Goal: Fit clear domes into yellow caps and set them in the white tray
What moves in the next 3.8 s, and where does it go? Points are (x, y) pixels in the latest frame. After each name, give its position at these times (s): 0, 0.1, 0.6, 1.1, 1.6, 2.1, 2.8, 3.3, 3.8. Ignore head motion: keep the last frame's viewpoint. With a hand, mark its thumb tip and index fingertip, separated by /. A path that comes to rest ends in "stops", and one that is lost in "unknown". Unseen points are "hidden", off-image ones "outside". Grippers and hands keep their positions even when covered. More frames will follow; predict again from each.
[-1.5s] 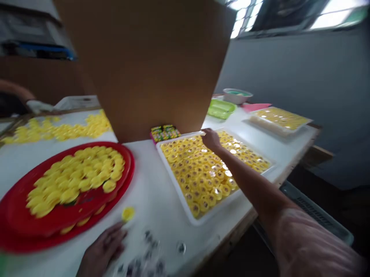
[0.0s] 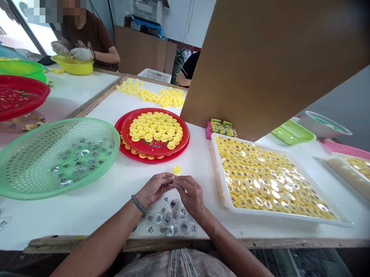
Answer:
clear plastic dome: (173, 182) (172, 183) (178, 182) (182, 178) (177, 181) (181, 178) (184, 179) (180, 180) (186, 175)
left hand: (174, 179)/(175, 177) (174, 178)/(175, 175) (179, 180)/(177, 174) (182, 181)/(179, 175) (177, 181)/(175, 171) (180, 179)/(175, 169) (185, 184)/(182, 181) (182, 182)/(179, 183) (180, 175)/(181, 176)
right hand: (176, 185)/(171, 183) (176, 187)/(172, 186) (176, 186)/(175, 178) (186, 177)/(186, 177) (180, 185)/(179, 181) (183, 181)/(182, 175) (186, 179)/(186, 178) (184, 178)/(182, 180) (180, 178)/(180, 172)

